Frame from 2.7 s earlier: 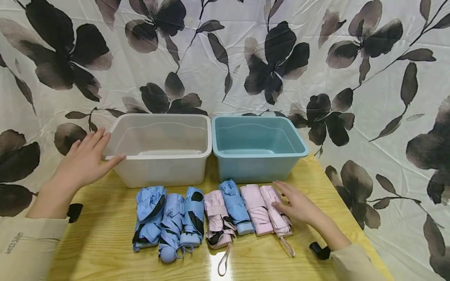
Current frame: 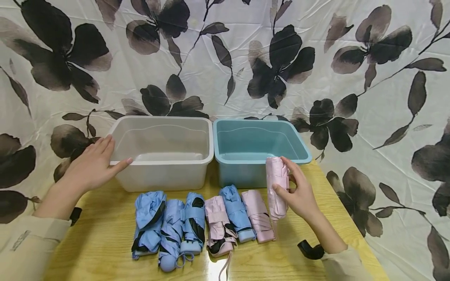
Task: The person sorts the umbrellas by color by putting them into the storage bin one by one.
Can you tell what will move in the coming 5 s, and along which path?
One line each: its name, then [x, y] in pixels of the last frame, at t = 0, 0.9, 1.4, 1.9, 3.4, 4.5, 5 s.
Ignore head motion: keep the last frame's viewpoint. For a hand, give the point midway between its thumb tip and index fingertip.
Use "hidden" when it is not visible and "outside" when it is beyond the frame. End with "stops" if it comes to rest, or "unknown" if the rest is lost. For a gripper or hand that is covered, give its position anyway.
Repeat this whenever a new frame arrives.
slim pink folded umbrella: [277, 187] [248, 132] [235, 134] [229, 144] [222, 152] [226, 154] [226, 154]
right hand: [269, 170] [242, 117] [230, 119] [221, 134] [214, 148] [246, 144] [268, 167]

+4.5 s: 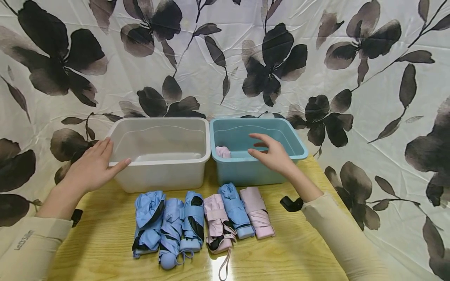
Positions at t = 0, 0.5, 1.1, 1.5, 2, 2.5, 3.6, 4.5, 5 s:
wide pink folded umbrella: [257, 212] [257, 212] [257, 212] [256, 213] [257, 213] [258, 213] [262, 201] [261, 147] [253, 131]
right hand: [242, 142] [264, 164] [252, 194] [245, 198] [242, 197] [246, 197] [255, 184] [258, 132] [249, 118]

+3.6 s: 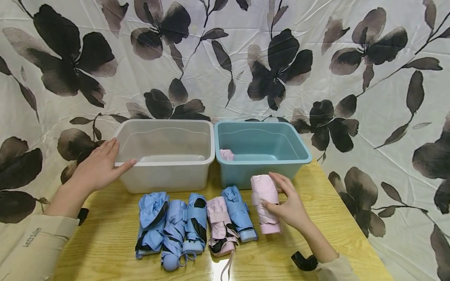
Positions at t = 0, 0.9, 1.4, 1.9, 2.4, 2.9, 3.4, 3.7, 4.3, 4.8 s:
wide pink folded umbrella: [266, 204] [266, 150] [257, 133] [248, 142] [241, 150] [238, 155] [239, 156] [242, 156] [245, 157] [245, 157]
right hand: [259, 187] [263, 135] [253, 121] [241, 134] [235, 144] [233, 152] [233, 150] [233, 154] [232, 146] [234, 139]

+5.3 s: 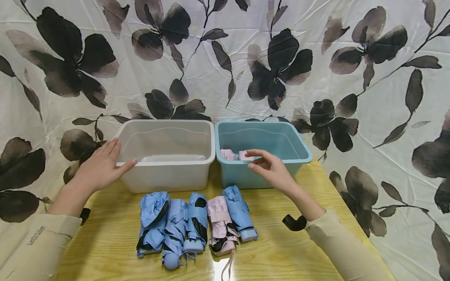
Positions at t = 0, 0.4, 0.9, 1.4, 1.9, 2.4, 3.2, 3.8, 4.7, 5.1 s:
blue folded umbrella: [239, 213] [239, 213] [239, 214] [239, 215] [241, 212] [243, 208] [231, 161] [199, 129] [173, 142] [172, 150]
right hand: [241, 159] [237, 181] [227, 195] [224, 196] [230, 194] [234, 189] [228, 144] [197, 113] [167, 133] [167, 147]

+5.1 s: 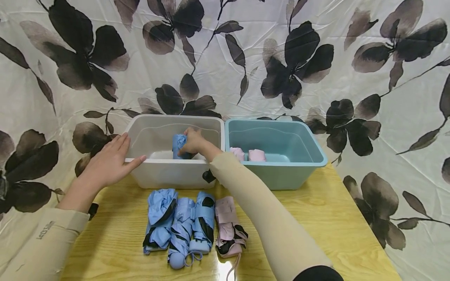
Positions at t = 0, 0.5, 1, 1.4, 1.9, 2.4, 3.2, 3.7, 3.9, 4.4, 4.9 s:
pink and black folded umbrella: [230, 226] [230, 226] [230, 226] [230, 226] [230, 226] [230, 226] [229, 226] [229, 226] [229, 226] [228, 223] [232, 213]
right hand: [176, 144] [170, 146] [168, 154] [168, 149] [180, 142] [209, 168] [219, 207] [216, 209] [218, 209] [220, 207] [226, 198]

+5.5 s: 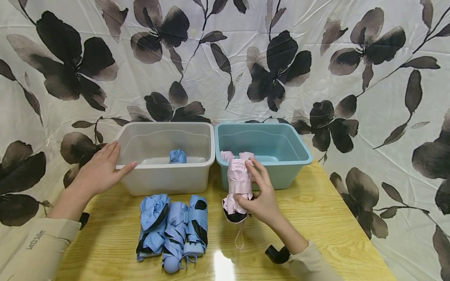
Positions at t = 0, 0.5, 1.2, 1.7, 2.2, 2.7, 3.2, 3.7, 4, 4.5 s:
pink and black folded umbrella: [238, 190] [262, 165] [281, 137] [276, 133] [268, 146] [261, 154] [261, 158] stops
right hand: [234, 178] [259, 155] [280, 128] [271, 121] [258, 137] [251, 150] [252, 157] [252, 153] [252, 149] [264, 137]

